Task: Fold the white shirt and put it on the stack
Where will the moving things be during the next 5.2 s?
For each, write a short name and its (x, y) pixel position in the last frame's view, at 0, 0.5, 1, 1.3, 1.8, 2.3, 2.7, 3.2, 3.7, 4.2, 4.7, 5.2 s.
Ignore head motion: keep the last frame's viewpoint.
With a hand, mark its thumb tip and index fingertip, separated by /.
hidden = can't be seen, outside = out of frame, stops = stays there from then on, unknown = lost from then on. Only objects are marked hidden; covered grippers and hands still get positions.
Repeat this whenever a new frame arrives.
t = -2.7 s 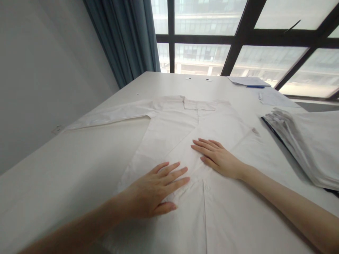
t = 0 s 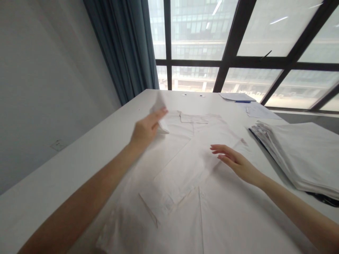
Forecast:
white shirt: (192, 175) (192, 175) (191, 175) (191, 175) (192, 175) (192, 176) (193, 175) (194, 172) (195, 169) (195, 167) (195, 167) (195, 164)
left hand: (157, 119)/(166, 111) (160, 141)/(161, 131) (160, 141)/(161, 138) (157, 140)/(160, 134) (157, 140)/(157, 132) (157, 140)/(157, 135) (152, 136)/(153, 133) (166, 117)/(163, 118) (164, 117)/(162, 115) (175, 122)/(172, 116) (174, 120)/(172, 117) (178, 120)/(172, 114)
right hand: (219, 155)/(212, 149) (210, 145)/(206, 137) (200, 139)/(198, 131) (211, 134)/(210, 121) (232, 165)/(229, 146) (244, 161)/(234, 166) (228, 175)/(228, 172) (226, 171)/(233, 178) (225, 169)/(222, 166) (224, 170)/(220, 164) stops

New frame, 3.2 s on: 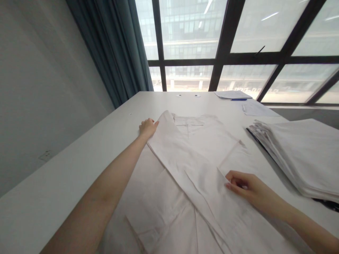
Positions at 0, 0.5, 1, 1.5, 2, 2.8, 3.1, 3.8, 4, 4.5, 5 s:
white shirt: (188, 186) (189, 182) (189, 181) (189, 180) (189, 178) (189, 181) stops
left hand: (158, 121)/(154, 123) (155, 122)/(153, 120) (168, 126)/(165, 120) (167, 123)/(165, 120) (172, 124)/(165, 117) (176, 140)/(173, 131) (166, 142)/(164, 133) (146, 137)/(153, 130) (146, 139)/(153, 130) stops
right hand: (224, 184)/(231, 191) (223, 180)/(219, 175) (222, 181)/(217, 173) (222, 179)/(216, 167) (222, 180)/(215, 170) (222, 180)/(216, 171) (223, 182)/(216, 172) (225, 180)/(217, 172) (226, 181)/(218, 175) (223, 188)/(216, 177) (237, 196)/(227, 177)

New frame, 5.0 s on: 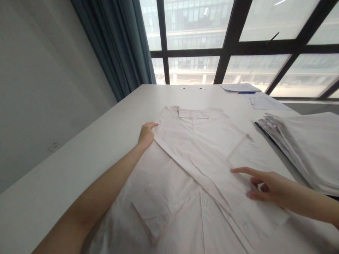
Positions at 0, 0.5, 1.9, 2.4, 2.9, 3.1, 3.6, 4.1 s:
left hand: (149, 133)/(157, 125) (158, 129)/(159, 124) (160, 129)/(160, 124) (168, 133)/(167, 125) (210, 184)/(209, 160) (202, 173)/(202, 155) (159, 132)/(158, 124) (183, 132)/(180, 123)
right hand: (246, 189)/(235, 171) (223, 205)/(208, 188) (233, 211)/(228, 215) (220, 194)/(211, 177) (219, 195)/(215, 170) (220, 195)/(212, 171) stops

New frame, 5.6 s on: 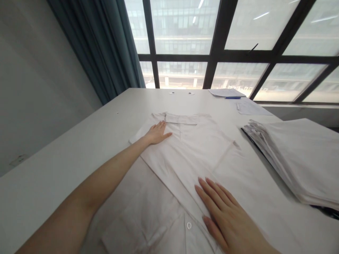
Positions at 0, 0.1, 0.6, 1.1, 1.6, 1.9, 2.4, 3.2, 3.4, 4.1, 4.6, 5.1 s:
left hand: (171, 133)/(165, 123) (167, 127)/(161, 120) (163, 122)/(157, 115) (166, 119)/(165, 120) (166, 123)/(164, 121) (173, 129)/(172, 121) (170, 143)/(167, 133) (154, 150)/(154, 139) (166, 165)/(168, 151) (176, 176)/(181, 160) (185, 211)/(199, 192) (171, 192)/(179, 171)
right hand: (206, 215)/(195, 189) (205, 214)/(195, 188) (206, 214)/(195, 187) (207, 215)/(195, 189) (206, 216)/(195, 190) (207, 217)/(195, 190) (206, 218)/(196, 192) (206, 221)/(192, 198) (205, 211)/(189, 197) (207, 209)/(191, 204) (218, 191)/(209, 184) (215, 199)/(204, 191)

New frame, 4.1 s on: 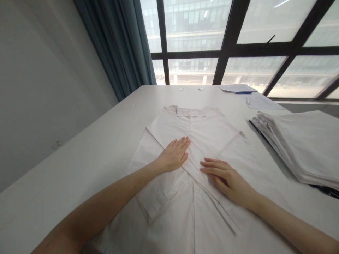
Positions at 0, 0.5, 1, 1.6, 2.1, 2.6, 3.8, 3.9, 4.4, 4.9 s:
left hand: (187, 153)/(191, 142) (194, 175)/(206, 163) (183, 163)/(189, 149) (176, 151)/(181, 148) (174, 146)/(177, 146) (175, 152)/(182, 147) (158, 137)/(155, 129) (165, 140)/(163, 131) (185, 143)/(182, 130) (177, 126)/(173, 118)
right hand: (211, 175)/(199, 171) (221, 163)/(214, 158) (219, 169)/(210, 163) (217, 174)/(206, 173) stops

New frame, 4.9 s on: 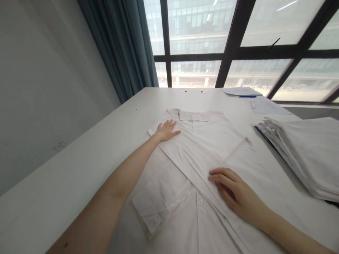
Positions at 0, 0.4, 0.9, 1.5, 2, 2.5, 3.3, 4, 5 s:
right hand: (221, 187)/(210, 183) (220, 184)/(208, 181) (220, 184)/(208, 179) (220, 184)/(208, 178) (220, 185)/(209, 181) (216, 191)/(204, 183) (213, 190)/(213, 191) (213, 189)/(204, 184) (214, 188)/(200, 177)

